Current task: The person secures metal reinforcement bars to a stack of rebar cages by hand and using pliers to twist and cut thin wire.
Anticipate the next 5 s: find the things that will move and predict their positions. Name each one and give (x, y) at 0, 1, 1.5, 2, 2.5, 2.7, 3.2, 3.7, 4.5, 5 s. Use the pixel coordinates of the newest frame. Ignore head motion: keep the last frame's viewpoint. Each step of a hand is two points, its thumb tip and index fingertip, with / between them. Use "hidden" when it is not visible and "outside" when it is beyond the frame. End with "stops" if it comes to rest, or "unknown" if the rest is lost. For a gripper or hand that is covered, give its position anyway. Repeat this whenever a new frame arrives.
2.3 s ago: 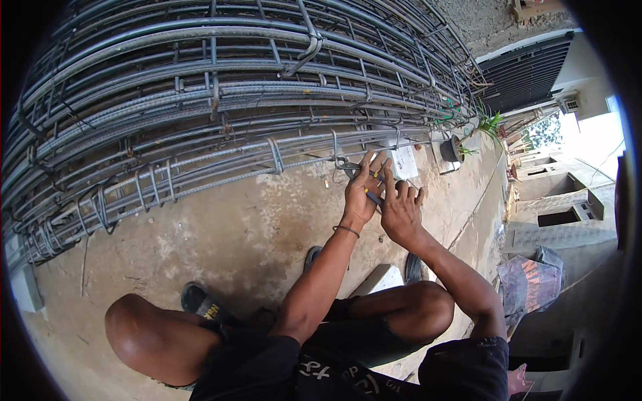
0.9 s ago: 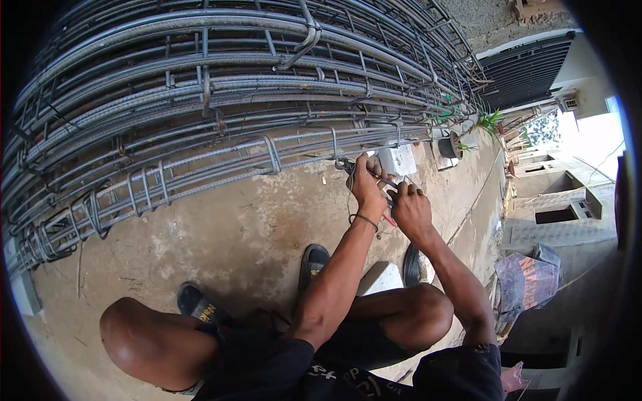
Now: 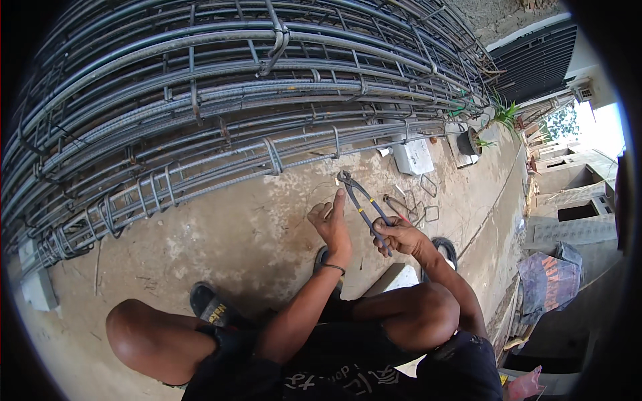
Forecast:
blue-handled pincer pliers: (366, 205) (404, 211) (428, 216) stops
short piece of thin tie wire: hidden hidden hidden (335, 211) (353, 208) (348, 207) (354, 193) (349, 180) (345, 179) (340, 189)
left hand: (331, 195)/(322, 200) (338, 215)/(330, 231) (321, 251)/(317, 247) (332, 216)/(332, 209) (355, 202)/(349, 213) (350, 205)/(346, 214) (351, 207)/(349, 218) (348, 194)/(343, 186) (348, 170)/(345, 167) (341, 165)/(342, 165)
right hand: (377, 226)/(376, 233) (349, 226)/(346, 193) (352, 241)/(345, 240) (370, 206)/(360, 201) (376, 195)/(367, 195) (384, 187)/(379, 179) (369, 176)/(361, 161) (355, 191)/(351, 185) (351, 184)/(345, 185) (339, 207)/(342, 188)

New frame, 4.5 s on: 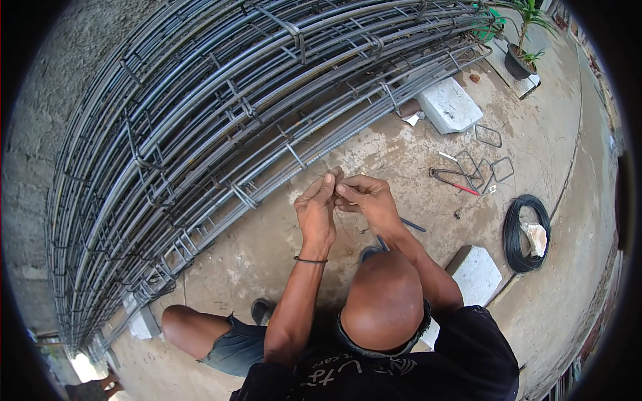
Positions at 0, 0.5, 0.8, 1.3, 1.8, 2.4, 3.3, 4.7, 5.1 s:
short piece of thin tie wire: (334, 184) (335, 196) (332, 198) (344, 184) (330, 186) (297, 142) (285, 141) (291, 137) (291, 136)
left hand: (327, 177)/(333, 171) (321, 173)/(330, 170) (325, 176)/(335, 180) (320, 173)/(330, 175) (317, 172)/(326, 172) (275, 147)/(269, 161) (285, 143)/(281, 135) (293, 134)/(294, 127) (294, 149)/(299, 139)
right hand: (342, 188)/(338, 190) (344, 213)/(338, 194) (352, 218)/(346, 209) (353, 206)/(356, 211) (352, 204)/(350, 208) (330, 136)/(333, 135) (300, 143)/(303, 139) (301, 149)/(299, 148) (298, 137)/(298, 133)

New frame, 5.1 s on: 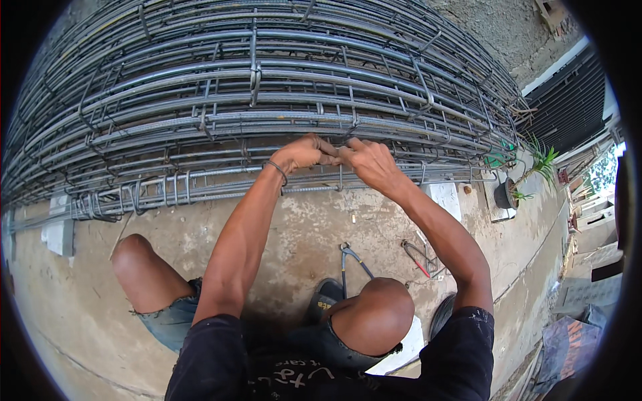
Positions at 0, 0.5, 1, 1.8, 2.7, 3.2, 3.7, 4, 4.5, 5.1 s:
blue-handled pincer pliers: (351, 261) (351, 261) (351, 261) (347, 262) (379, 152) (376, 147) (375, 142) (374, 146) (383, 149) (387, 146)
short piece of thin tie wire: (337, 154) (349, 159) (345, 153) (347, 155) (348, 156) (344, 152) (343, 151) (344, 153) hidden hidden
left hand: (331, 166)/(337, 160) (345, 167)/(343, 161) (349, 156)/(342, 159) (350, 148)/(347, 158) (356, 149)/(356, 153) (351, 142)/(357, 147) (355, 145)/(360, 144) (357, 146)/(362, 145) (367, 146)/(371, 145) (355, 150)/(356, 145)
right hand: (347, 160)/(348, 157) (351, 151)/(354, 163) (374, 237)/(380, 233) (342, 278)/(353, 270) (400, 166)/(390, 148) (395, 156)/(378, 142) (397, 152)/(381, 140) (397, 153)/(382, 142) (401, 152)/(399, 140) (399, 135)/(400, 121)

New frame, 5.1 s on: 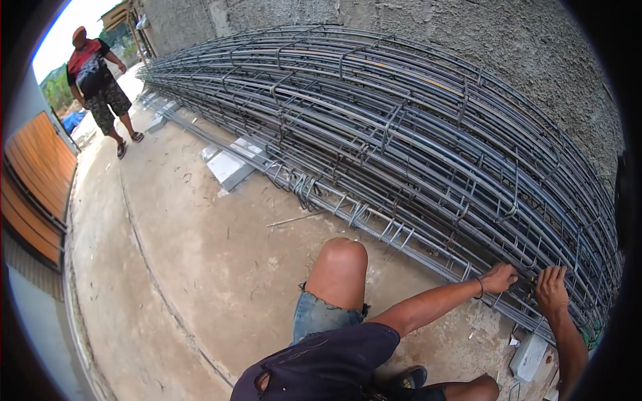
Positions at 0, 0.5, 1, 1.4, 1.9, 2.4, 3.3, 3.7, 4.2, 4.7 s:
blue-handled pincer pliers: (532, 289) (529, 292) (521, 307) (511, 321) (499, 331) (524, 317) (525, 315) (522, 321) stops
left hand: (510, 281)/(512, 278) (500, 297)/(507, 283) (502, 294)/(502, 282) (515, 301)/(522, 314) (517, 309)/(504, 321) (527, 295)/(524, 305) (527, 294)/(527, 305) (525, 293)/(523, 306) (527, 295)/(527, 306) (524, 304)/(527, 312)
right hand: (541, 284)/(547, 274) (536, 298)/(541, 289) (523, 321)/(524, 330) (506, 331)/(506, 341) (485, 350)/(486, 352) (535, 335)/(544, 323) (532, 335)/(537, 333) (523, 350)/(530, 345) (520, 343)/(520, 351) (517, 343)/(523, 349)

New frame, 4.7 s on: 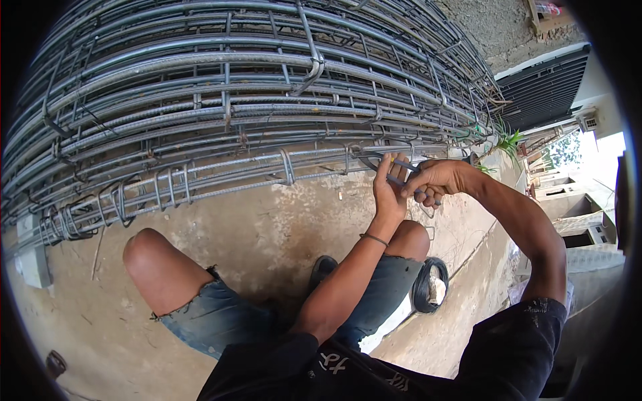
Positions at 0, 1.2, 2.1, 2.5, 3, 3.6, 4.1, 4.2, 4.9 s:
blue-handled pincer pliers: (392, 169) (356, 182) (365, 223) stops
bundle of long steel rebar rods: (233, 175) (233, 175) (233, 175) (233, 175) (233, 175) (233, 175) (204, 191) (206, 191) (199, 190)
square steel stirrup: (287, 166) (287, 166) (287, 166) (274, 170) (271, 168) (254, 167) (256, 170) stops
left hand: (383, 149)/(391, 153) (372, 174)/(359, 183) (260, 184)/(259, 139) (256, 186)/(263, 145) (264, 167)/(253, 170) (252, 171)/(245, 173) (236, 130)/(236, 129) (238, 152)/(236, 148) (211, 156)/(214, 157)
right hand: (405, 195)/(415, 196) (358, 199)/(355, 203) (331, 207)/(323, 165) (272, 187)/(266, 143) (279, 180)/(279, 149) (283, 182)/(276, 145) (262, 164)/(260, 153) (267, 160)/(264, 147) (254, 156)/(248, 146)

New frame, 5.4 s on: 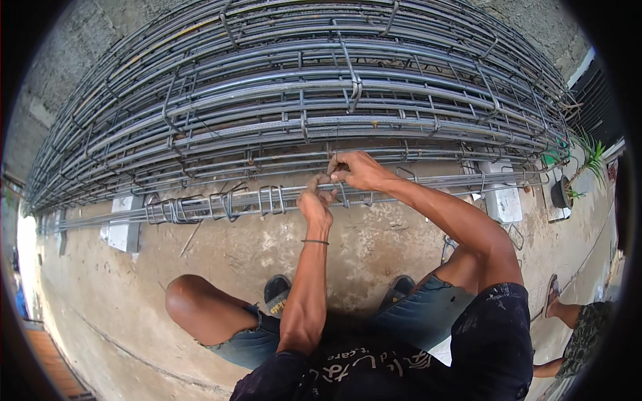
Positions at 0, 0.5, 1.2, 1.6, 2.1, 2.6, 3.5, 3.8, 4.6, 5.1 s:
bundle of long steel rebar rods: (293, 196) (295, 196) (290, 200) (289, 203) (284, 201) (284, 205) (285, 206) (291, 205) (277, 208) (272, 204)
square steel stirrup: (341, 190) (340, 191) (338, 193) (339, 195) (338, 194) (330, 197) (333, 199) hidden hidden hidden
bunch of square steel stirrups: (269, 200) (269, 200) (269, 200) (269, 200) (269, 200) (266, 208) (269, 208) (281, 206) (166, 222) (166, 218)
left hand: (312, 171)/(321, 169) (313, 191)/(316, 184) (308, 186)/(312, 179) (313, 185)/(316, 195) (310, 195)/(308, 188) (308, 202)/(309, 199) (283, 147)/(280, 141) (339, 210)/(332, 170) (209, 206)/(202, 184) (318, 171)/(318, 166)
right hand: (337, 173)/(335, 162) (347, 187)/(345, 180) (346, 200)/(348, 185) (348, 204)/(348, 186) (352, 198)/(345, 184) (343, 203)/(336, 185) (340, 205)/(340, 189) (347, 201)/(336, 185) (354, 198)/(340, 182) (350, 192)/(343, 184)

